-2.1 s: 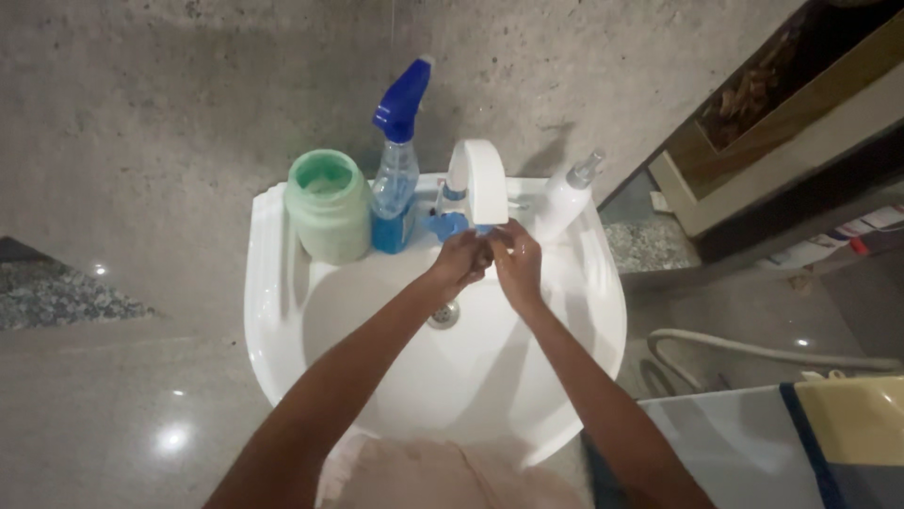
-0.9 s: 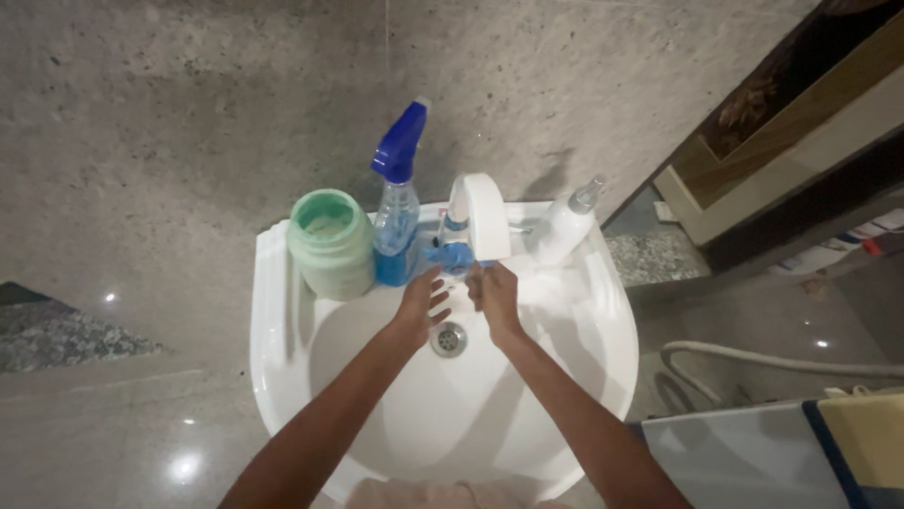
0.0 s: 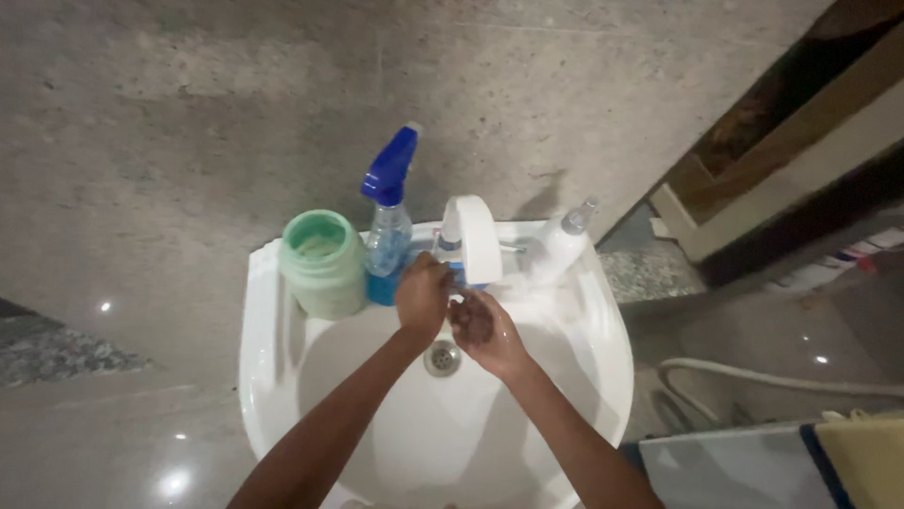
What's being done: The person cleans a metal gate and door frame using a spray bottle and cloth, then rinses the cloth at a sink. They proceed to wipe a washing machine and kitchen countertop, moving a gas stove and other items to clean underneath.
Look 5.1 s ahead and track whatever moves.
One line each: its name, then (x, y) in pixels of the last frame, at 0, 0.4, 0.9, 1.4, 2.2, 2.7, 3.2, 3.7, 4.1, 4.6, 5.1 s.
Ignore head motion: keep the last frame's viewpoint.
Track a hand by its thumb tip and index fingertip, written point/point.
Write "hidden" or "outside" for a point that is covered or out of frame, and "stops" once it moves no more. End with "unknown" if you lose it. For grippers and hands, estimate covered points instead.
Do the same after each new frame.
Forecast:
brown cloth: (473, 321) (462, 326) (455, 345) (445, 346) (457, 333) (474, 326) (479, 328) (473, 326) (468, 344) (469, 338) (448, 345)
left hand: (446, 276)/(446, 276) (451, 289)/(444, 270) (436, 302)/(487, 307) (429, 301)/(469, 309) (456, 293)/(463, 321) (469, 297)/(480, 313) (472, 296)/(484, 320) (463, 302)/(473, 319) (458, 337)/(468, 331) (441, 339)/(436, 344) (420, 330)/(419, 332)
right hand: (477, 295)/(462, 296) (464, 292)/(466, 325) (446, 320)/(449, 341) (442, 339)/(444, 330) (491, 316)/(465, 314) (481, 289)/(448, 302) (481, 300)/(459, 307) (481, 301)/(462, 306) (473, 350)/(463, 326) (498, 332)/(486, 324) (504, 333)/(484, 324)

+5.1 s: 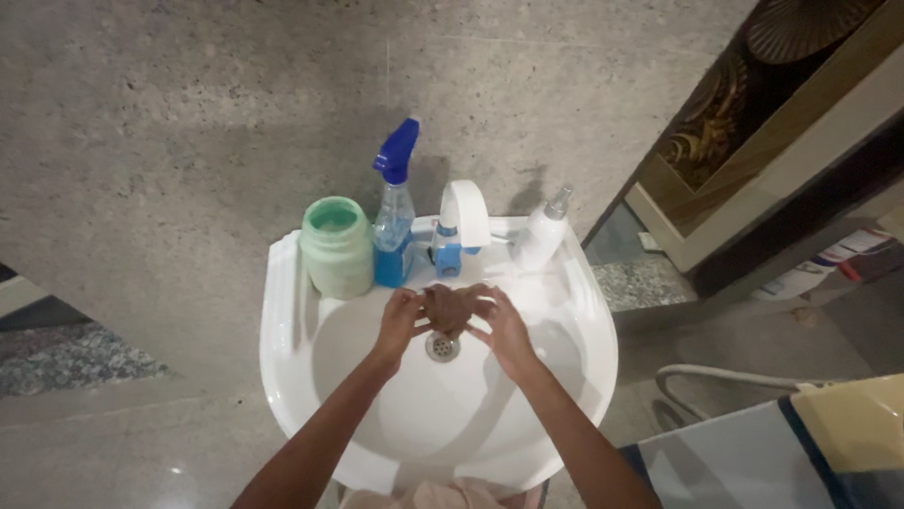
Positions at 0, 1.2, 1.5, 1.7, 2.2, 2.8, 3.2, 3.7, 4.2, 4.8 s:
brown cloth: (446, 310) (413, 324) (420, 330) (428, 329) (485, 353) (493, 354) (453, 348) (452, 335) (422, 374) outside
left hand: (421, 298)/(420, 301) (393, 296)/(395, 286) (406, 288)/(395, 298) (435, 300)/(435, 309) (447, 351)/(436, 332) (454, 336)/(457, 326) (455, 305)/(451, 298) (447, 299)/(447, 300) (468, 362)/(486, 344) outside
right hand: (494, 295)/(477, 290) (428, 330)/(427, 317) (457, 339)/(459, 325) (426, 352)/(450, 324) (509, 361)/(516, 360) (522, 371)/(528, 355) (485, 347)/(491, 340) (481, 372)/(493, 360) (482, 393)/(494, 382) outside

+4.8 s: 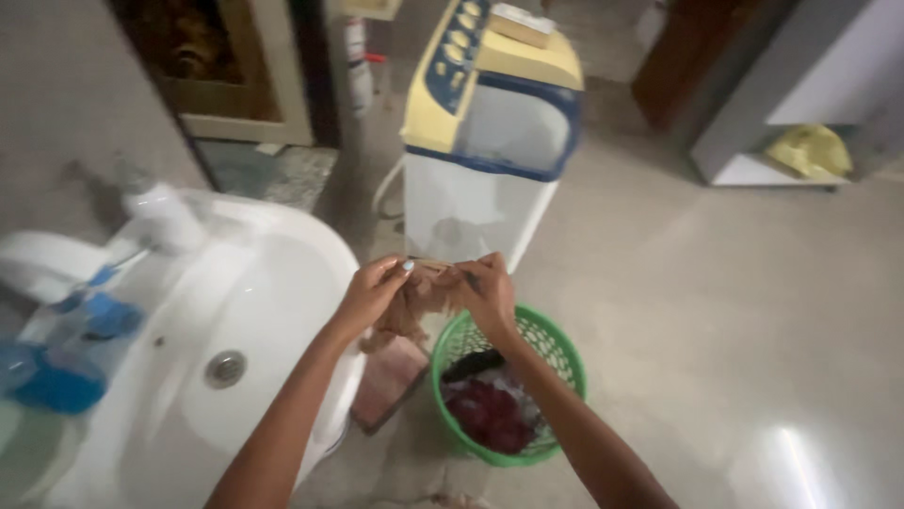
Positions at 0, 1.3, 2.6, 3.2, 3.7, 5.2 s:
brown cloth: (421, 297) (803, 331) (702, 120) (612, 57) (599, 43) (577, 49)
cream washing machine timer knob: (452, 54) (452, 54) (452, 54) (452, 54) (456, 51) (440, 75)
left hand: (411, 265)/(415, 269) (798, 313)/(814, 306) (621, 100)/(617, 96) (520, 47)/(511, 38) (468, 49)/(457, 54) (436, 68)/(435, 63)
right hand: (458, 274)/(456, 268) (846, 331)/(819, 313) (735, 99)/(709, 100) (635, 33)/(615, 38) (617, 21)/(598, 28) (593, 28)/(574, 35)

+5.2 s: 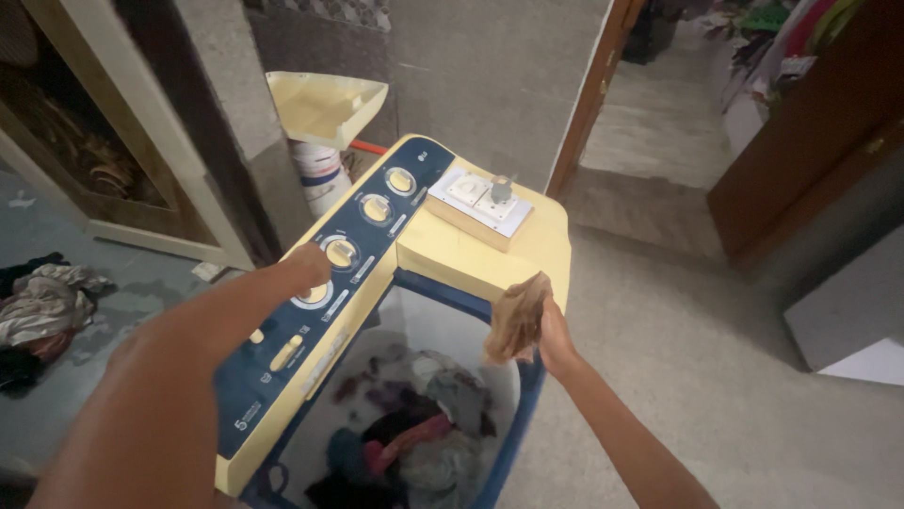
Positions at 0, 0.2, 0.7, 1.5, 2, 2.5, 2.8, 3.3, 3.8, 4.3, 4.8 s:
brown cloth: (516, 320) (521, 323) (536, 333) (710, 332) outside outside outside outside outside outside outside
left hand: (299, 289)/(303, 277) (301, 286)/(302, 280) (300, 291)/(293, 285) (666, 357)/(677, 292) outside outside outside outside outside outside outside
right hand: (549, 288)/(516, 289) (554, 294)/(522, 295) (569, 304)/(539, 302) (731, 324)/(710, 314) outside outside outside outside outside outside outside

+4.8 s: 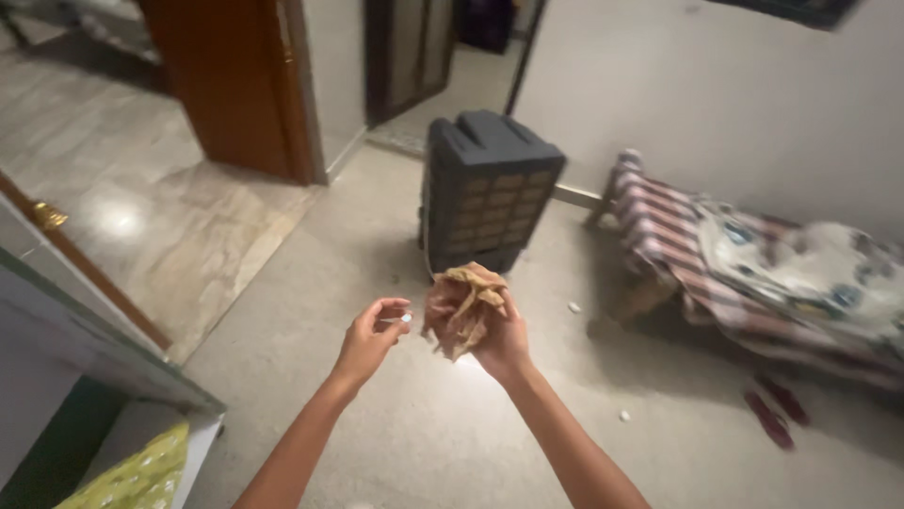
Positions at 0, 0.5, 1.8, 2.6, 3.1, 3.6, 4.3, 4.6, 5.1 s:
brown cloth: (462, 308) (367, 125) (423, 6) outside outside outside outside outside outside
left hand: (405, 320)/(407, 306) (349, 128)/(344, 116) outside outside outside outside outside outside outside
right hand: (505, 287)/(471, 272) (394, 100)/(366, 99) (437, 0)/outside outside outside outside outside outside outside

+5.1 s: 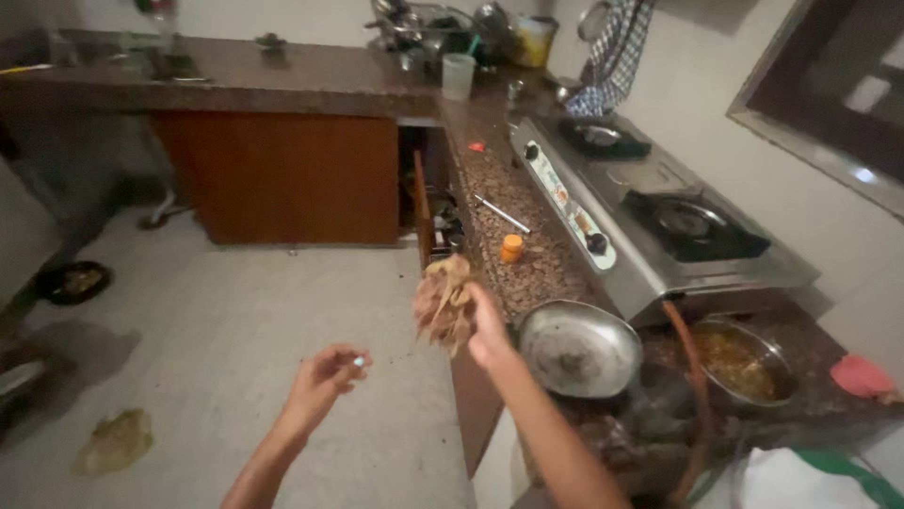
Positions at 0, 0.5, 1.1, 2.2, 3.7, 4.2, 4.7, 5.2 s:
brown cloth: (444, 303) (531, 217) (514, 212) (816, 119) (678, 149) (525, 269) (547, 185) (610, 211)
steel gas lighter: (501, 215) (501, 215) (500, 210) (736, 96) (690, 64) stops
small orange container: (511, 249) (511, 249) (508, 227) hidden (841, 131) stops
steel two-burner gas stove: (636, 205) (636, 205) (636, 205) (636, 205) (636, 205) (636, 205) (626, 200) (654, 217)
left hand: (355, 366)/(362, 357) (404, 243)/(411, 241) (487, 213)/(496, 203) (715, 94)/(721, 90) (632, 127)/(643, 120) (519, 145)/(529, 143) (519, 159)/(543, 130) (553, 175)/(575, 152)
right hand: (469, 285)/(456, 282) (522, 225)/(540, 202) (509, 218)/(517, 208) (800, 113)/(844, 107) (698, 122)/(729, 126) (531, 256)/(552, 264) (538, 186)/(557, 182) (606, 213)/(632, 202)

